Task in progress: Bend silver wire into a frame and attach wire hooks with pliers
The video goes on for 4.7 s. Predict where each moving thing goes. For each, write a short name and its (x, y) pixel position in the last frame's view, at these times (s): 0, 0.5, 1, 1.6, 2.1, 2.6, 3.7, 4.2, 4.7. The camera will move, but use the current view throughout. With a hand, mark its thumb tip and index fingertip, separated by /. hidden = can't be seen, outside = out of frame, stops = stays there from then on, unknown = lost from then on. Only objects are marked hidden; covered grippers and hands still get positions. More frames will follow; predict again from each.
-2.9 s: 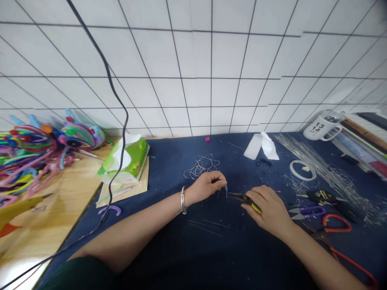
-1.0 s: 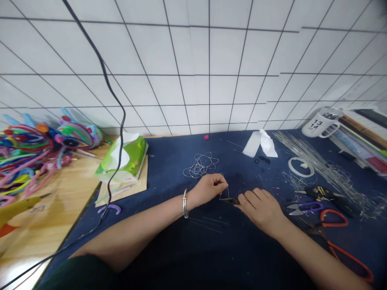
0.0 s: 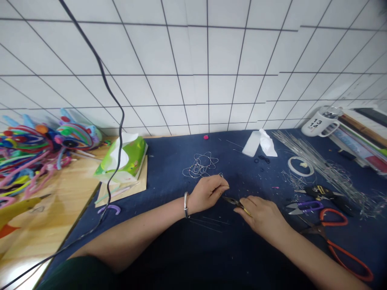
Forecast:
yellow-handled needle-nose pliers: (239, 204) (237, 201) (251, 192) (252, 194) (251, 194) (251, 194) (242, 195) (242, 197) (239, 199)
bent silver wire hook: (222, 177) (224, 184) (224, 181) (234, 181) stops
bent silver wire hook: hidden hidden hidden hidden (221, 181) (224, 182) (224, 186) stops
left hand: (227, 187)/(228, 190) (224, 182)/(225, 185) (221, 178)/(220, 181) (233, 172)/(234, 170) (221, 175)/(219, 177) (220, 177)/(219, 181) (226, 180)/(226, 185) stops
right hand: (240, 210)/(243, 207) (238, 207)/(241, 205) (253, 195)/(257, 194) (254, 201)/(258, 198) (254, 202)/(258, 198) (253, 201)/(257, 198) (249, 200)/(247, 192) (249, 200)/(247, 193) (245, 203)/(244, 196)

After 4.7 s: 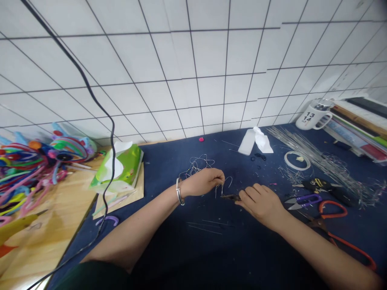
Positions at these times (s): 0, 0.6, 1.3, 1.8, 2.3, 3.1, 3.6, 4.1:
left hand: (222, 179)/(222, 187) (218, 185)/(226, 188) (219, 180)/(224, 184) (221, 182)/(224, 188) (221, 182)/(222, 187) (222, 185)/(223, 190) (222, 180)/(226, 184) (219, 183)/(229, 185)

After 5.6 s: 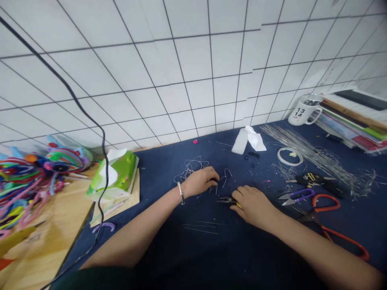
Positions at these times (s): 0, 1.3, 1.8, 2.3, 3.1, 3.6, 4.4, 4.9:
yellow-handled needle-nose pliers: (232, 201) (237, 196) (236, 197) (236, 197) (235, 197) (235, 197) (236, 188) (233, 191)
left hand: (217, 182)/(219, 181) (222, 180)/(220, 179) (220, 179)/(220, 178) (222, 179)/(221, 179) (213, 172)/(214, 173) (209, 184)/(207, 185) (211, 177)/(214, 181) (211, 180)/(214, 184)
right hand: (234, 206)/(237, 201) (238, 201)/(241, 196) (239, 202)/(241, 196) (238, 203)/(241, 197) (238, 202)/(240, 197) (237, 202)/(240, 197) (238, 192)/(240, 186) (238, 196)/(237, 187)

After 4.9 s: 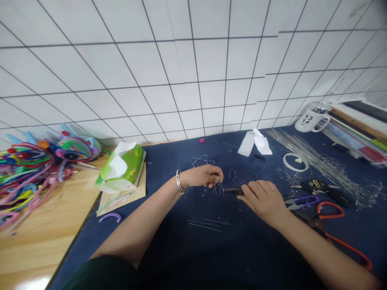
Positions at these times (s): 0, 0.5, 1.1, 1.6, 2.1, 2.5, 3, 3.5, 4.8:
left hand: (220, 179)/(222, 183) (219, 182)/(221, 185) (219, 185)/(221, 188) (219, 185)/(221, 188) (221, 184)/(224, 186) (224, 180)/(226, 180) (223, 177)/(227, 180) (225, 181)/(229, 184) (229, 181)/(228, 179)
right hand: (245, 197)/(244, 188) (244, 198)/(242, 190) (245, 198)/(241, 192) (244, 198)/(242, 192) (244, 198)/(242, 193) (244, 197)/(244, 190) (243, 198)/(246, 193) (244, 199)/(247, 197) (245, 195)/(241, 190)

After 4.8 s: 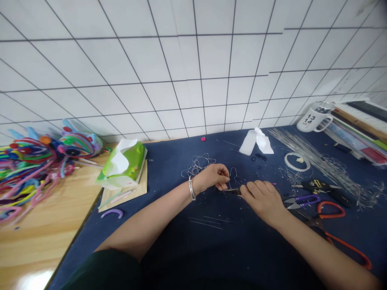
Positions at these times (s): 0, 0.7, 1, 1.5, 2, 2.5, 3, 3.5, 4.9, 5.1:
yellow-handled needle-nose pliers: (238, 192) (237, 192) (237, 192) (238, 194) (240, 192) (241, 195) (241, 194) (239, 199) (253, 173) (252, 177)
bent silver wire hook: (229, 184) (229, 185) (229, 185) (229, 186) (230, 183) (233, 184) (239, 178) stops
left hand: (231, 180)/(229, 177) (231, 181)/(230, 178) (232, 181)/(230, 178) (231, 180)/(230, 178) (229, 177)/(232, 179) (227, 179)/(233, 183) (224, 168)/(225, 167) (220, 175)/(222, 174) (219, 183)/(221, 179) (219, 185)/(221, 181)
right hand: (247, 194)/(243, 189) (249, 193)/(243, 190) (249, 193)/(243, 190) (246, 195)/(243, 191) (243, 198)/(246, 196) (243, 199)/(247, 200) (242, 199)/(246, 197) (242, 203)/(245, 200) (255, 177)/(259, 176) (253, 179)/(255, 175)

